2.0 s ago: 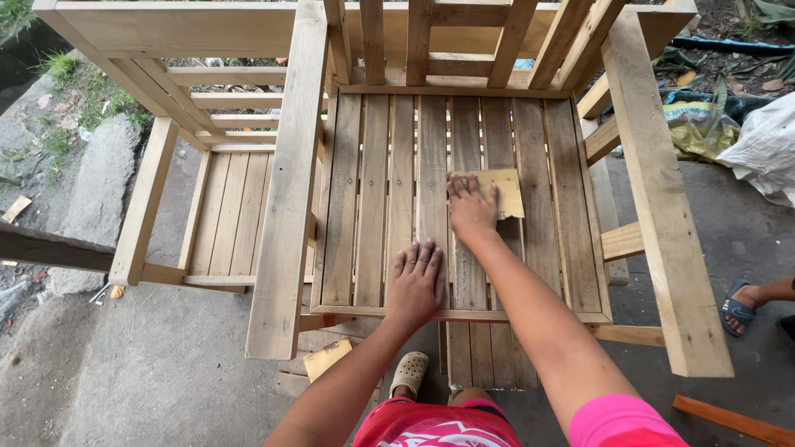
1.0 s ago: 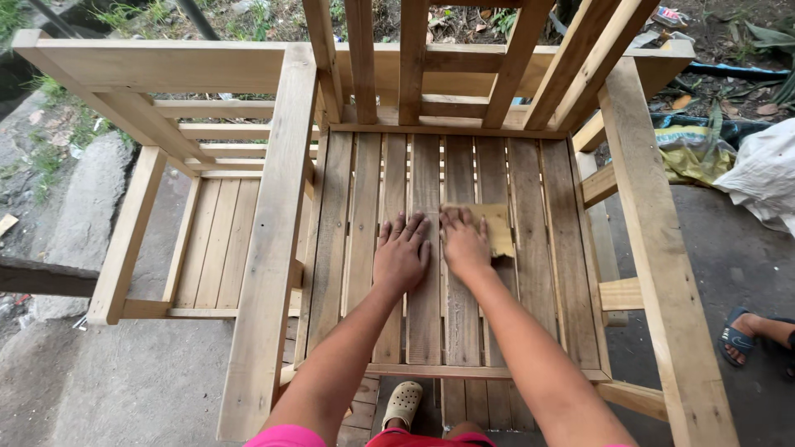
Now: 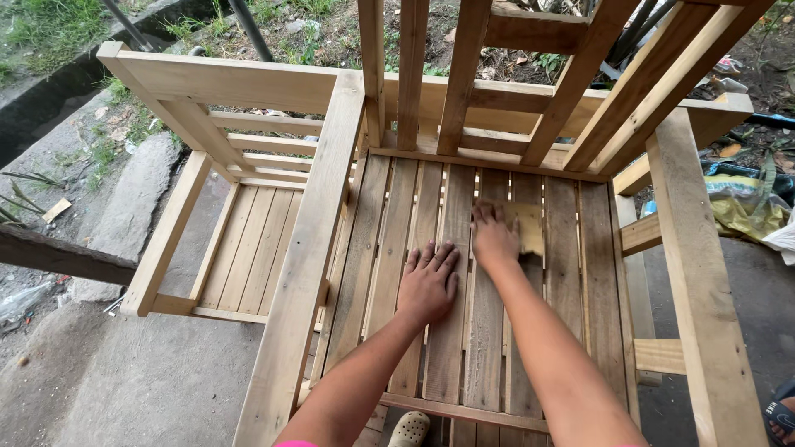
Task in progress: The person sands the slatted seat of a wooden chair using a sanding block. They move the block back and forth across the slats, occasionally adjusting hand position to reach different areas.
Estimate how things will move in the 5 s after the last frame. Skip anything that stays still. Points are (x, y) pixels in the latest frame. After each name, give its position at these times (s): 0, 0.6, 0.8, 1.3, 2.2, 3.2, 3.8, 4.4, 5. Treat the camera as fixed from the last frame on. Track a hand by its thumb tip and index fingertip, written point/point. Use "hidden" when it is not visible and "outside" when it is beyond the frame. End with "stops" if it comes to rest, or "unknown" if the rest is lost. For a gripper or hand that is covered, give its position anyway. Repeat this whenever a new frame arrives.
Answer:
tan-backed sandpaper sheet: (512, 228) (510, 393) (516, 369) (520, 382) (519, 401) (479, 416) (437, 374) (455, 393) (439, 369)
left hand: (454, 273)/(454, 248) (457, 280)/(457, 253) (459, 284)/(459, 257) (454, 328)/(451, 298) (458, 331)/(455, 299) (471, 389)/(478, 385) (469, 415)/(466, 404) (476, 424)/(474, 421) (491, 421)/(480, 384)
right hand: (471, 222)/(473, 204) (463, 393)/(466, 357) (471, 365)/(473, 334) (470, 377)/(474, 342) (476, 402)/(474, 367) (533, 373)/(516, 367) (540, 383)/(558, 365) (538, 386)/(555, 369) (538, 390)/(555, 372)

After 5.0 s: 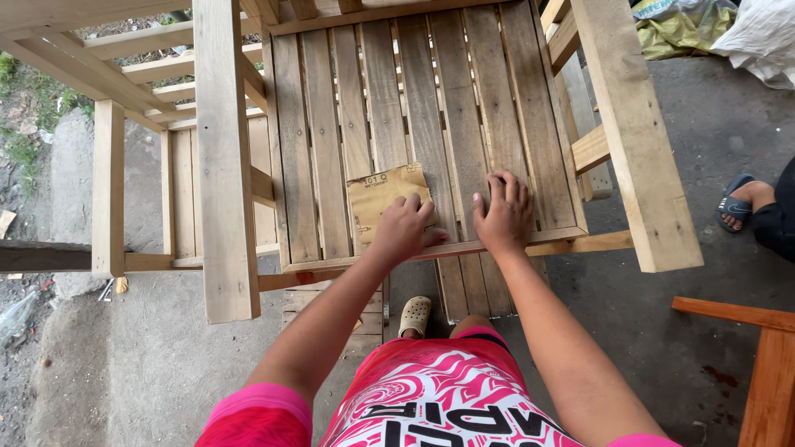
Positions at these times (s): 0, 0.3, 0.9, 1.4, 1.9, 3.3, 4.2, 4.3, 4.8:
tan-backed sandpaper sheet: (388, 204) (387, 201) (385, 212) (383, 195) (387, 236) (403, 202) (396, 187) (393, 174) (389, 172)
left hand: (443, 234)/(427, 207) (410, 232)/(436, 206) (433, 224)/(430, 221) (428, 204)/(429, 199) (433, 224)/(434, 217) (450, 201)/(447, 197) (447, 192)/(450, 181) (438, 177)/(439, 164) (441, 190)/(443, 181)
right hand: (478, 196)/(491, 177) (477, 196)/(491, 177) (476, 195)/(489, 176) (477, 194)/(490, 175) (478, 196)/(492, 174) (472, 191)/(476, 154) (461, 186)/(472, 152) stops

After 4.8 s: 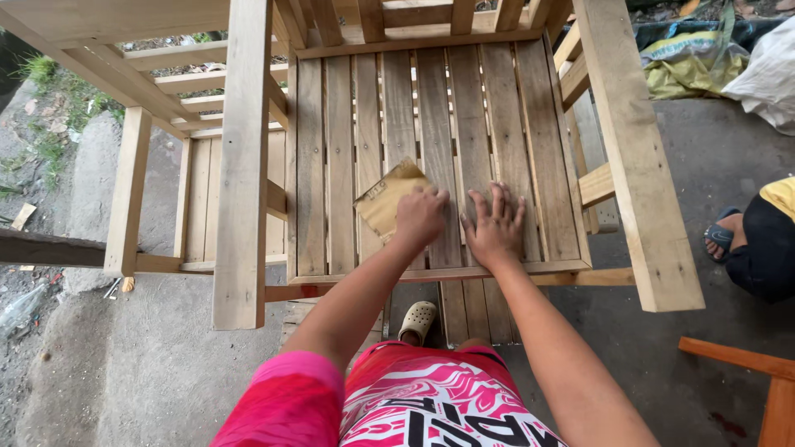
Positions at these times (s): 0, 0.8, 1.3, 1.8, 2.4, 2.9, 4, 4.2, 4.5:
tan-backed sandpaper sheet: (394, 200) (403, 198) (411, 229) (398, 191) (397, 192) (399, 183) (399, 178) (399, 177) (398, 220)
left hand: (442, 220)/(445, 212) (449, 227)/(450, 221) (450, 240)/(453, 236) (436, 172)/(435, 178) (427, 183)/(432, 174) (447, 191)/(446, 183) (448, 191)/(449, 178) (450, 185)/(453, 169) (451, 227)/(454, 211)

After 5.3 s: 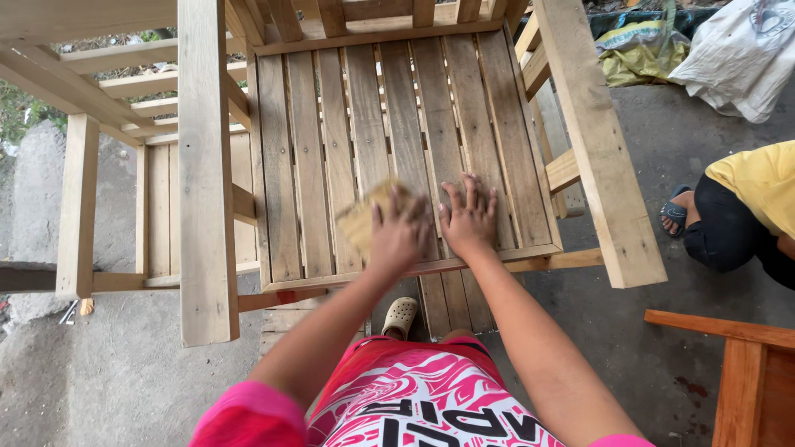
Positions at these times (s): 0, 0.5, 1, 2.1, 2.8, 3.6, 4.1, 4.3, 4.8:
tan-backed sandpaper sheet: (376, 219) (380, 250) (386, 239) (382, 219) (380, 194) (392, 248) (398, 256) (393, 218) (382, 165)
left hand: (428, 225)/(431, 207) (433, 251)/(438, 237) (435, 248)/(440, 233) (431, 229)/(434, 211) (426, 210)/(431, 199) (440, 249)/(444, 228) (445, 252)/(441, 234) (440, 203)/(435, 185) (428, 168)/(434, 143)
right hand: (440, 207)/(447, 182) (441, 206)/(446, 182) (443, 205)/(447, 182) (448, 207)/(448, 183) (448, 207)/(447, 185) (453, 192)/(450, 183) (451, 186)/(446, 176) (451, 171)/(444, 163) (455, 169)/(449, 153)

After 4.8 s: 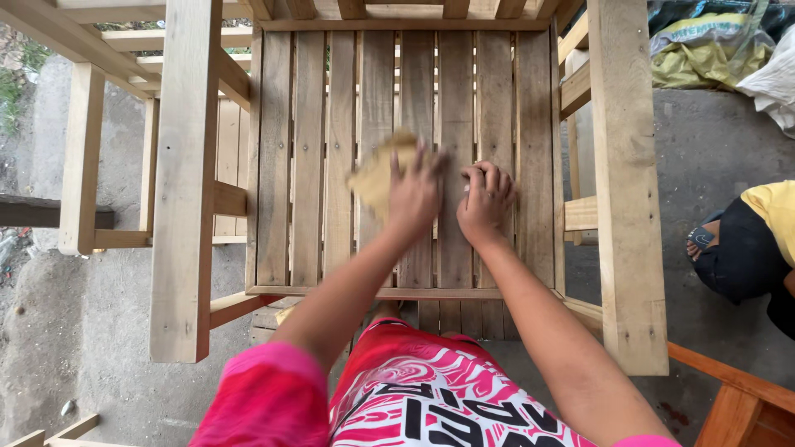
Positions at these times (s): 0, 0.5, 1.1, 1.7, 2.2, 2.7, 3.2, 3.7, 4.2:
tan-backed sandpaper sheet: (388, 174) (373, 158) (366, 225) (371, 174) (372, 165) (377, 136) (374, 127) (376, 130) (366, 106)
left hand: (438, 184)/(449, 157) (426, 165)/(430, 146) (423, 230)/(424, 201) (422, 175)/(426, 161) (421, 170)/(423, 153) (426, 136)/(428, 121) (426, 129)/(426, 113) (420, 138)/(425, 111) (415, 100)/(413, 83)
right hand: (468, 189)/(464, 171) (449, 169)/(452, 144) (446, 169)/(451, 144) (443, 168)/(448, 142) (444, 169)/(449, 144) (439, 162)/(451, 128) (441, 165)/(451, 133) (440, 167)/(451, 135) (434, 116)/(444, 84)

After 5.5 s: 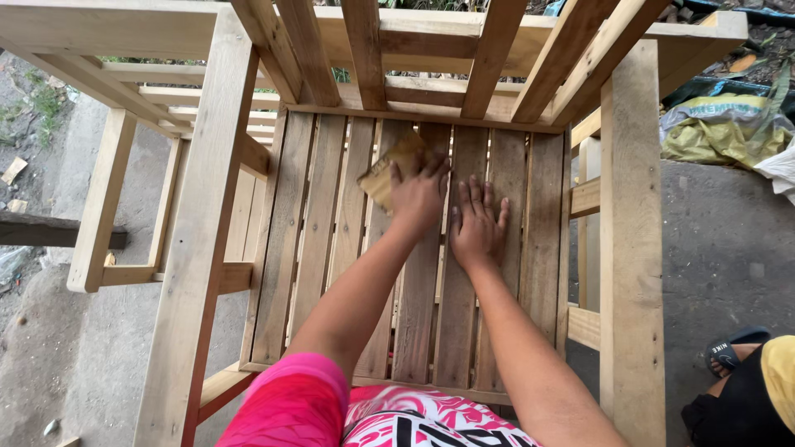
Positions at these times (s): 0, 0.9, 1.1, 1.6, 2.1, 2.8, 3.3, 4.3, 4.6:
tan-backed sandpaper sheet: (397, 171) (364, 254) (371, 214) (373, 198) (371, 198) (366, 255) (370, 242) (372, 236) (380, 208)
left hand: (447, 176)/(450, 157) (416, 253)/(416, 230) (419, 213)/(421, 192) (420, 200)/(420, 184) (416, 193)/(415, 174) (415, 262)/(418, 241) (419, 242)/(419, 219) (426, 236)/(427, 218) (431, 214)/(430, 198)
right hand: (456, 207)/(464, 181) (436, 240)/(448, 208) (435, 241)/(445, 212) stops

